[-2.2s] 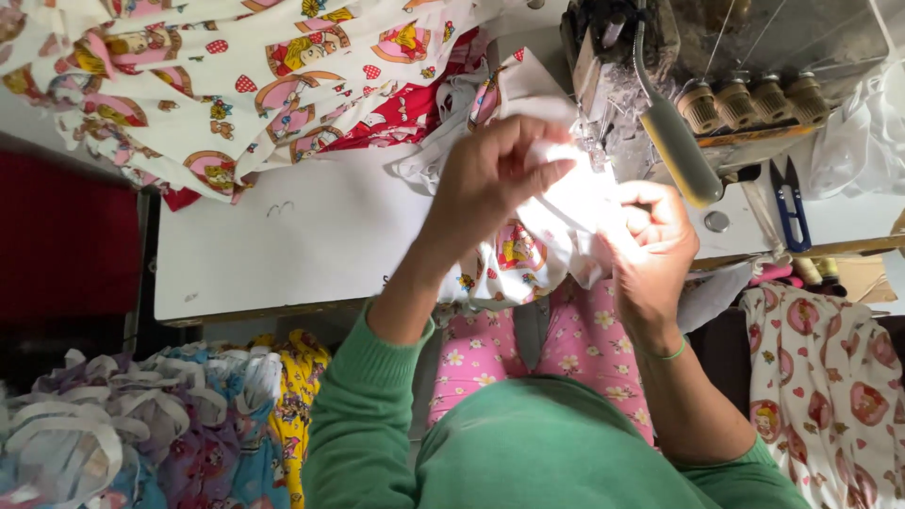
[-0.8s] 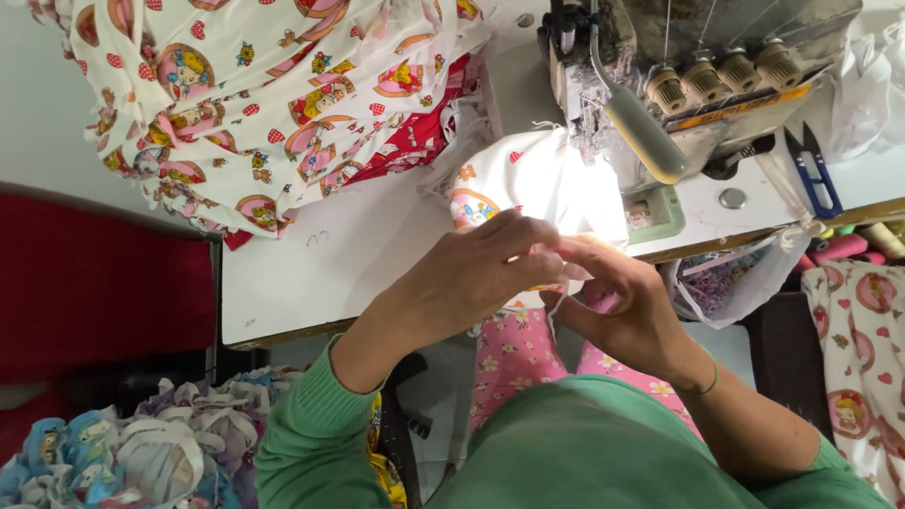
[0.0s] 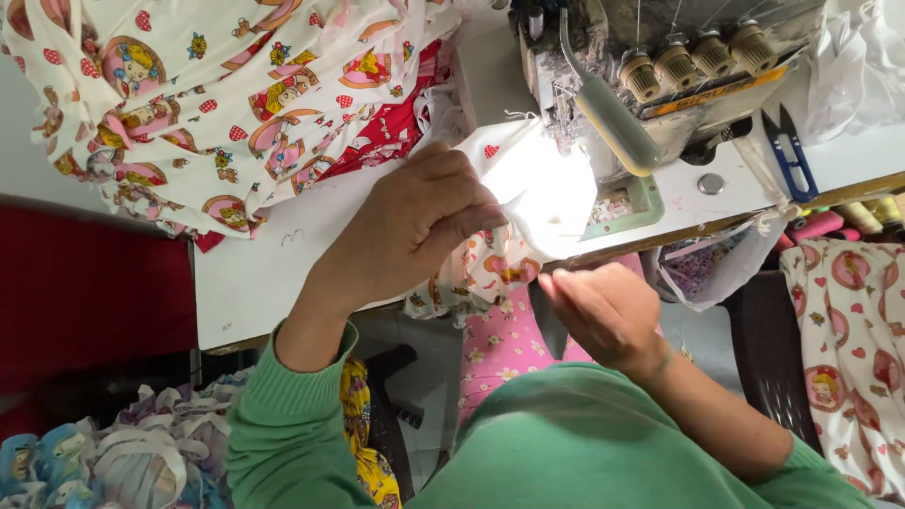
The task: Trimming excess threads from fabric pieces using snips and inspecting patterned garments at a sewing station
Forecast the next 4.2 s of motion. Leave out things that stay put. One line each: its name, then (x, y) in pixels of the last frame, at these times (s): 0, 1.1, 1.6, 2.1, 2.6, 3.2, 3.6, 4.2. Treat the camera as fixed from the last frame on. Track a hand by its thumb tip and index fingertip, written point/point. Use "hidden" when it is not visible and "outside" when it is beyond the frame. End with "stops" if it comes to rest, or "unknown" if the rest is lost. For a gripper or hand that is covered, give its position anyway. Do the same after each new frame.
white cartoon-print garment with elastic: (512, 219) (494, 232) (492, 232) (484, 231) (474, 237) stops
left hand: (497, 214)/(487, 226) (448, 183)/(440, 191) (456, 189)/(447, 195) (446, 189)/(437, 194) (453, 195)/(439, 195) stops
right hand: (549, 281)/(557, 272) (572, 275)/(581, 261) (590, 273)/(602, 274) (604, 242)/(600, 227) (552, 269)/(546, 256) (533, 268)/(538, 253) (549, 269)/(541, 255) (555, 254)/(553, 251)

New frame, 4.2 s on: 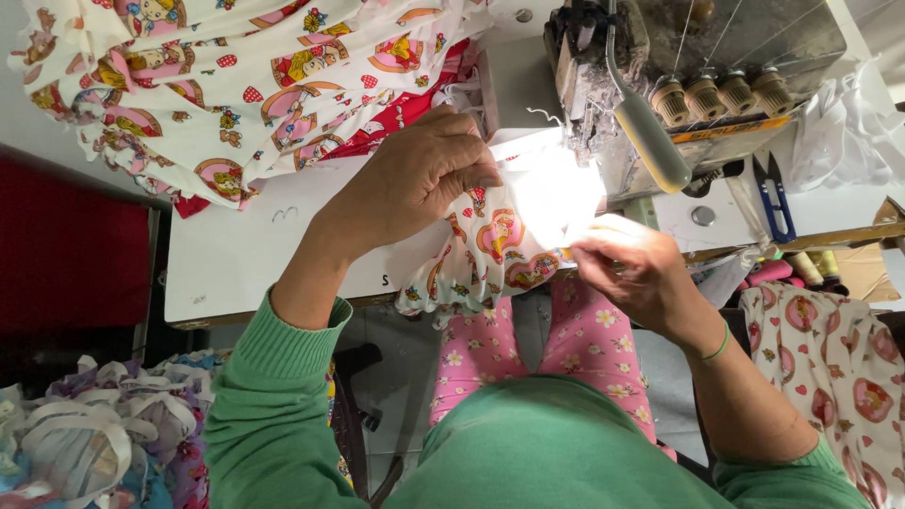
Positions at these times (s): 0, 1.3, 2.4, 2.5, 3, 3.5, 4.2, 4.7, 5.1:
white cartoon-print garment with elastic: (506, 229) (511, 239) (505, 219) (508, 220) (531, 217) (537, 213) (538, 209) (538, 197) (538, 185)
left hand: (500, 182)/(485, 183) (506, 236)/(515, 246) (510, 250)/(504, 258) (519, 259)/(517, 267) (546, 247)/(528, 242) (529, 240)/(515, 228) (533, 213)/(535, 218) (541, 217)/(541, 221) (511, 172)/(524, 180)
right hand: (575, 255)/(575, 252) (579, 247)/(571, 246) (561, 202)/(554, 194) (560, 207)/(553, 204) (578, 267)/(577, 273) (590, 275)/(586, 279) (595, 276)/(593, 281) (605, 271)/(598, 279) (604, 233)/(597, 237)

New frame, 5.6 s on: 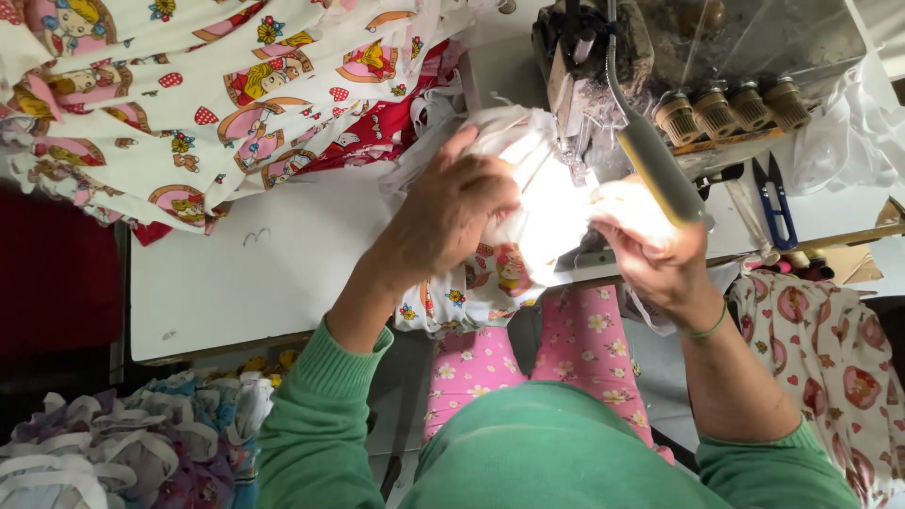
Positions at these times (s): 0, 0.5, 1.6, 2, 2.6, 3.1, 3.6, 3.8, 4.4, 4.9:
white cartoon-print garment with elastic: (509, 233) (513, 288) (540, 277) (544, 271) (531, 242) (512, 214) (503, 236) (495, 241) (528, 284) (532, 268)
left hand: (526, 223)/(512, 206) (587, 404)/(575, 403) (515, 235)/(523, 242) (501, 230)/(523, 241) (509, 200)/(521, 191) (492, 133)/(516, 115) (474, 227)/(484, 218) (457, 227)/(477, 217) (568, 421)/(593, 395) (493, 246)/(515, 211)
right hand: (598, 224)/(598, 222) (597, 283)/(576, 277) (646, 363)/(620, 347) (643, 356)/(617, 344) (626, 310)/(613, 304) (609, 227)/(589, 217) (593, 215)/(589, 213) (590, 219)/(587, 222) (604, 218)/(596, 213) (593, 263)/(621, 227)

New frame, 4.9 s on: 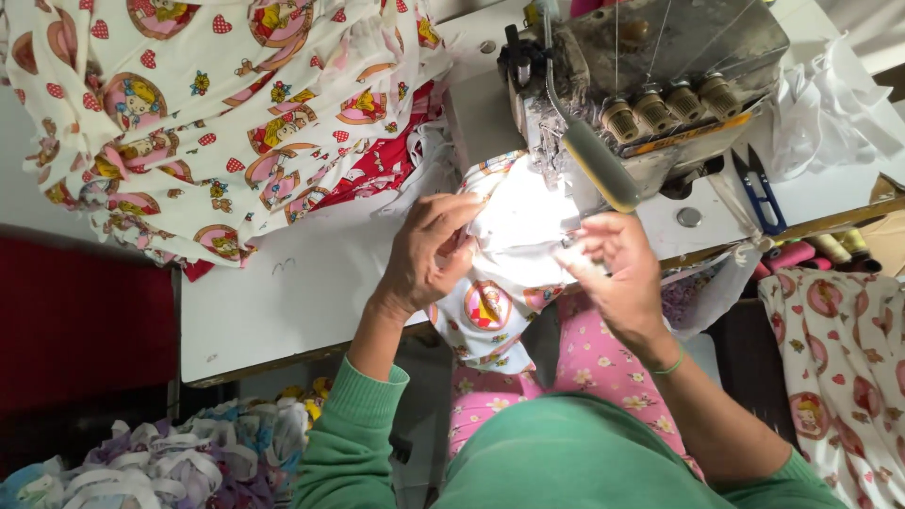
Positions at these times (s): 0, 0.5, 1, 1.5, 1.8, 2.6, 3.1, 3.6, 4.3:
white cartoon-print garment with elastic: (506, 262) (518, 257) (507, 244) (503, 249) (500, 239) (506, 245) (487, 251) (470, 265) (462, 261)
left hand: (469, 244)/(483, 212) (537, 231)/(520, 218) (565, 275)/(559, 274) (566, 308)/(576, 302) (564, 284)/(570, 280) (520, 252)/(502, 189) (438, 237)/(432, 261) (441, 240)/(421, 245) (437, 260)/(440, 250)
right hand: (562, 253)/(584, 219) (559, 275)/(575, 271) (561, 283)/(571, 279) (565, 288)/(564, 278) (562, 273)/(562, 263) (587, 245)/(597, 234) (474, 350)/(480, 330) (448, 324)/(458, 316) (527, 294)/(529, 280)

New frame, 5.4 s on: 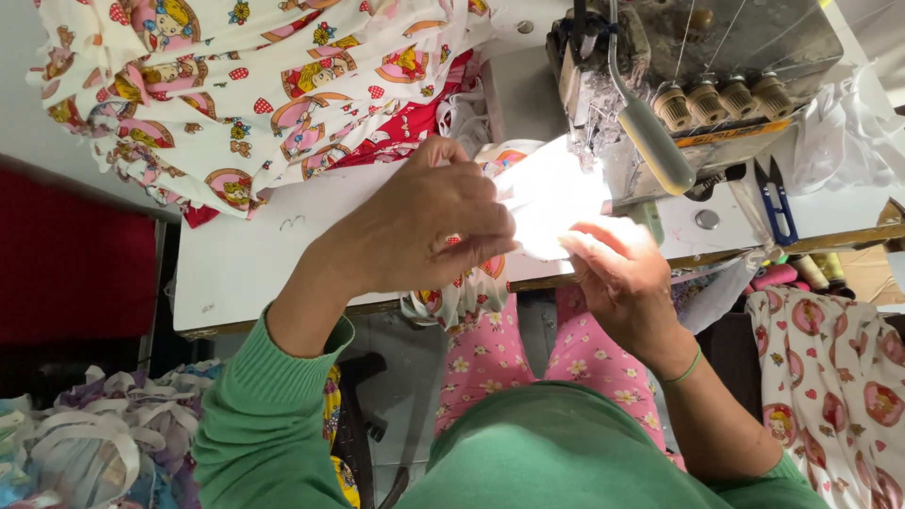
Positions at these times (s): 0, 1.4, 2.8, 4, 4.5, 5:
white cartoon-print garment with elastic: (516, 229) (541, 228) (528, 206) (556, 247) (557, 243) (560, 252)
left hand: (516, 240)/(495, 247) (538, 240)/(541, 235) (517, 216)/(517, 219) (562, 310)/(559, 261) (534, 264)/(539, 249) (543, 228)/(536, 221)
right hand: (575, 248)/(563, 238) (599, 300)/(593, 304) (619, 210)/(613, 222) (619, 334)/(600, 332) (609, 333)/(590, 335) (632, 343)/(622, 338)

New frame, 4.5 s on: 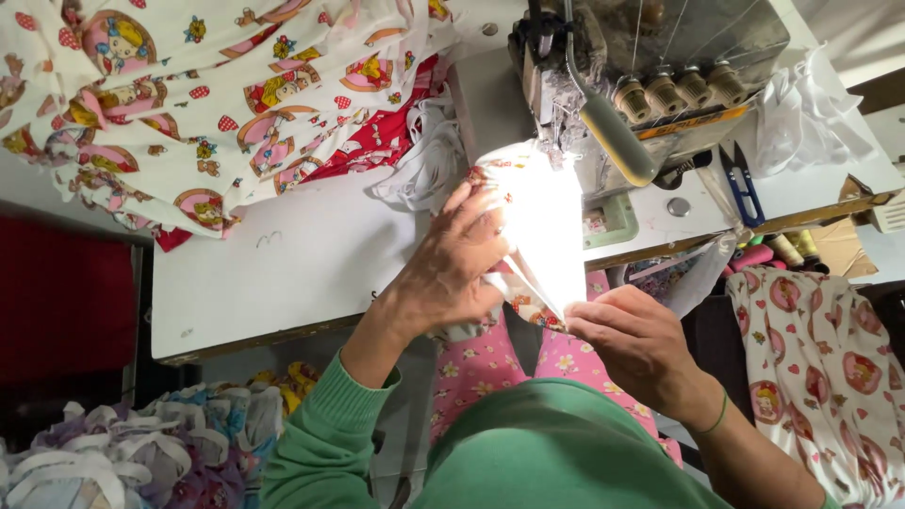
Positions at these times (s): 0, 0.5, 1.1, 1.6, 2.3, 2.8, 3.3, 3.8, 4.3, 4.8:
white cartoon-print garment with elastic: (526, 240) (529, 248) (521, 217) (497, 193) (502, 197) (508, 218) (521, 220) (514, 204) (505, 213) (467, 233)
blue thread snips: (740, 185) (740, 185) (740, 185) (740, 185) (740, 185) (740, 185) (740, 185) (740, 185) (742, 169) (687, 203)
left hand: (506, 263)/(509, 247) (512, 226)/(505, 219) (506, 192)/(505, 182) (486, 129)/(495, 118) (541, 248)/(531, 247) (551, 266)/(527, 257) (532, 225)/(521, 210) (533, 201)/(532, 172) (499, 200)/(504, 185) (468, 165)/(452, 134)
right hand: (582, 325)/(565, 329) (604, 334)/(595, 330) (609, 292)/(594, 291) (580, 217)/(569, 224) (560, 188)/(573, 201) (582, 277)/(572, 279) (581, 245)/(569, 249) (565, 210)/(544, 198) (730, 167)/(755, 177) (670, 220)/(690, 214)

